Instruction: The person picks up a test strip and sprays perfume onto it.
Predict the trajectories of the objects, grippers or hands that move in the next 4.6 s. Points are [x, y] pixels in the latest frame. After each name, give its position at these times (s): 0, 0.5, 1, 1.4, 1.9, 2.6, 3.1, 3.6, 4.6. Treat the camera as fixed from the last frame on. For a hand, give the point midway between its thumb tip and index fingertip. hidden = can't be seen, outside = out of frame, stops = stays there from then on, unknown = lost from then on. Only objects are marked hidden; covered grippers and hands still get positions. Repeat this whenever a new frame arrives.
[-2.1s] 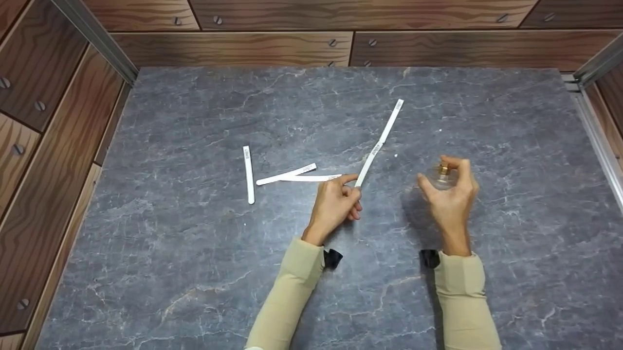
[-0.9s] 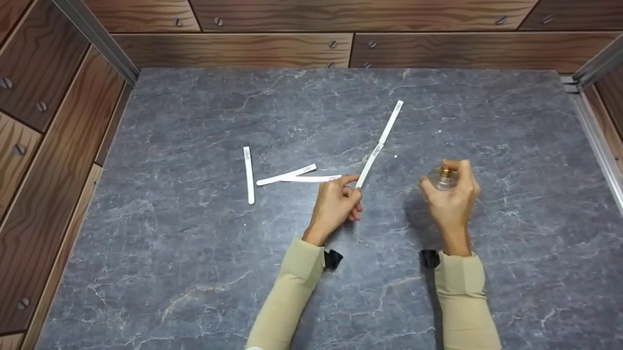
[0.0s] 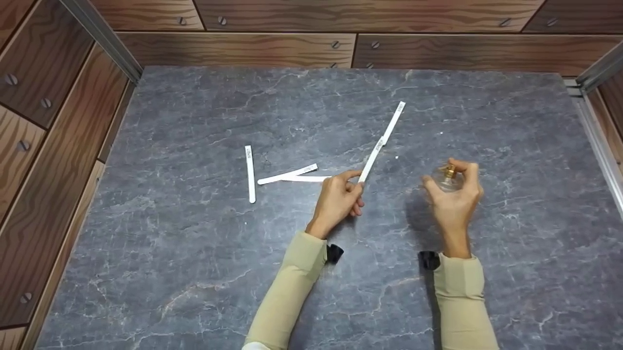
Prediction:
white paper test strip: [371, 161] [374, 146] [374, 134] [373, 129] [373, 122] stops
left hand: [371, 183] [373, 170] [371, 159] [371, 153] [372, 146] [372, 136] [376, 133] [366, 137] [344, 149]

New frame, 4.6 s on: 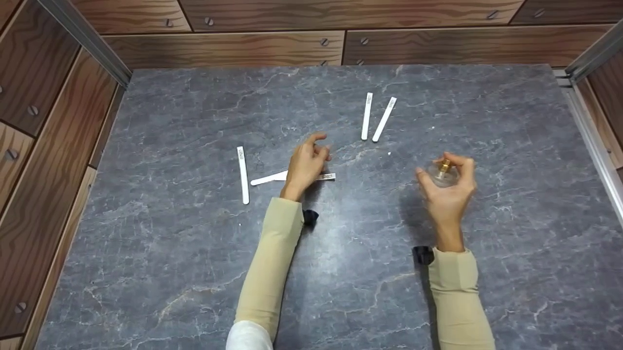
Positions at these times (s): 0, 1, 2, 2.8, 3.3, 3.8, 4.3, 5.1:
white paper test strip: [324, 177] [324, 177] [324, 177] [307, 177] [306, 174] [306, 174] [307, 170] [301, 173]
left hand: [337, 147] [310, 159] [294, 164] [295, 175] [295, 175] [298, 182] [298, 184] [303, 186]

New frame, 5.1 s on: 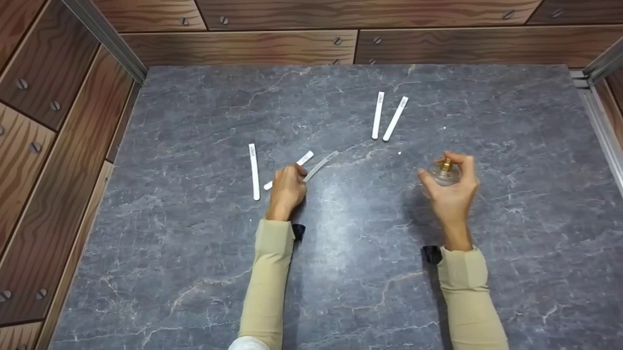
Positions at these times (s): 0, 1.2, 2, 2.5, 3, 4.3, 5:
glass perfume bottle with gold sprayer: [445, 173] [433, 174] [424, 170] stops
white paper test strip: [317, 168] [339, 155] [350, 156] [355, 158] [358, 157] stops
left hand: [312, 184] [343, 179] [353, 181] [359, 183] stops
right hand: [437, 168] [425, 171] [419, 169] stops

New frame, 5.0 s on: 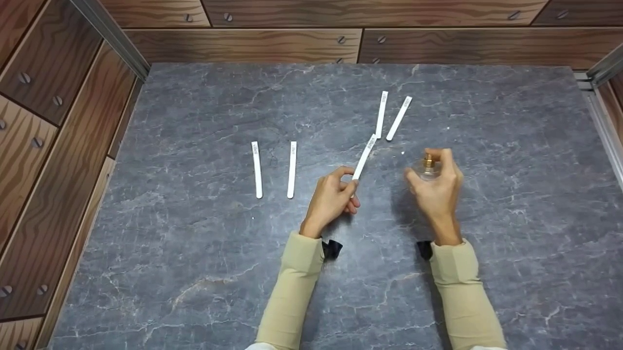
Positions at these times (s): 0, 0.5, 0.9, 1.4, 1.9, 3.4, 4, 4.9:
glass perfume bottle with gold sprayer: [428, 168] [427, 168] [428, 169] [430, 169] [428, 170] [447, 176] stops
white paper test strip: [363, 157] [363, 158] [363, 158] [364, 157] [364, 158] [369, 132] [366, 114] [366, 109]
left hand: [366, 183] [367, 183] [367, 182] [367, 182] [367, 183] [367, 155] [369, 137] [370, 132]
right hand: [424, 166] [423, 167] [423, 168] [424, 168] [423, 169] [440, 171] stops

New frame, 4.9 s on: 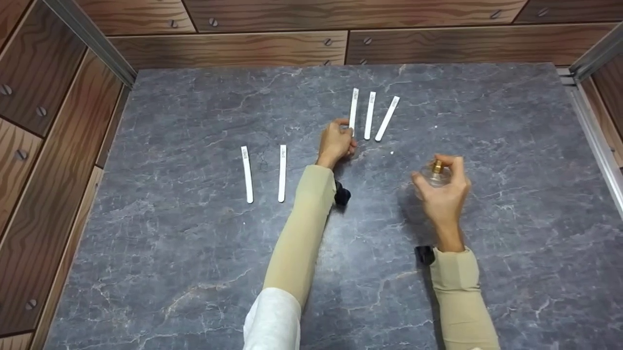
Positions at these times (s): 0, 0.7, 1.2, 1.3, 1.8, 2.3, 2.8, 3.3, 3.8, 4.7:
left hand: [359, 133] [355, 133] [338, 140] [337, 141] [331, 148] [321, 153] [311, 160] [298, 166] [286, 172] [283, 177]

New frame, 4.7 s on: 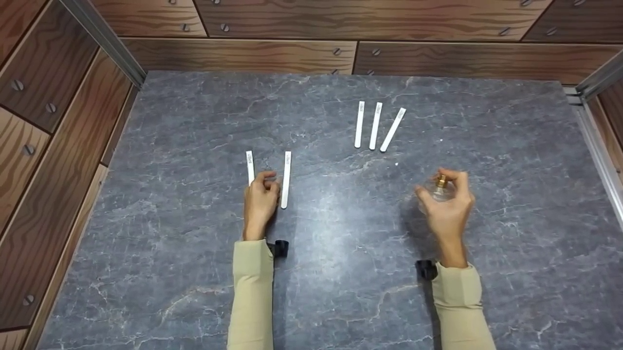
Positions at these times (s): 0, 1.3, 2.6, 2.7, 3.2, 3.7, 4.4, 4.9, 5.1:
glass perfume bottle with gold sprayer: [441, 189] [441, 189] [438, 190] [438, 189] [436, 191] [435, 191] [432, 191] [428, 191] [424, 192]
white paper test strip: [286, 180] [284, 174] [302, 169] [304, 167] [317, 167] [333, 169] [341, 175] [347, 172] [347, 174]
left hand: [286, 183] [291, 195] [304, 190] [307, 189] [323, 192] [334, 191] [344, 189] [349, 189] [349, 190]
right hand: [433, 184] [432, 184] [432, 185] [431, 185] [430, 186] [428, 186] [425, 187] [420, 188] [417, 190]

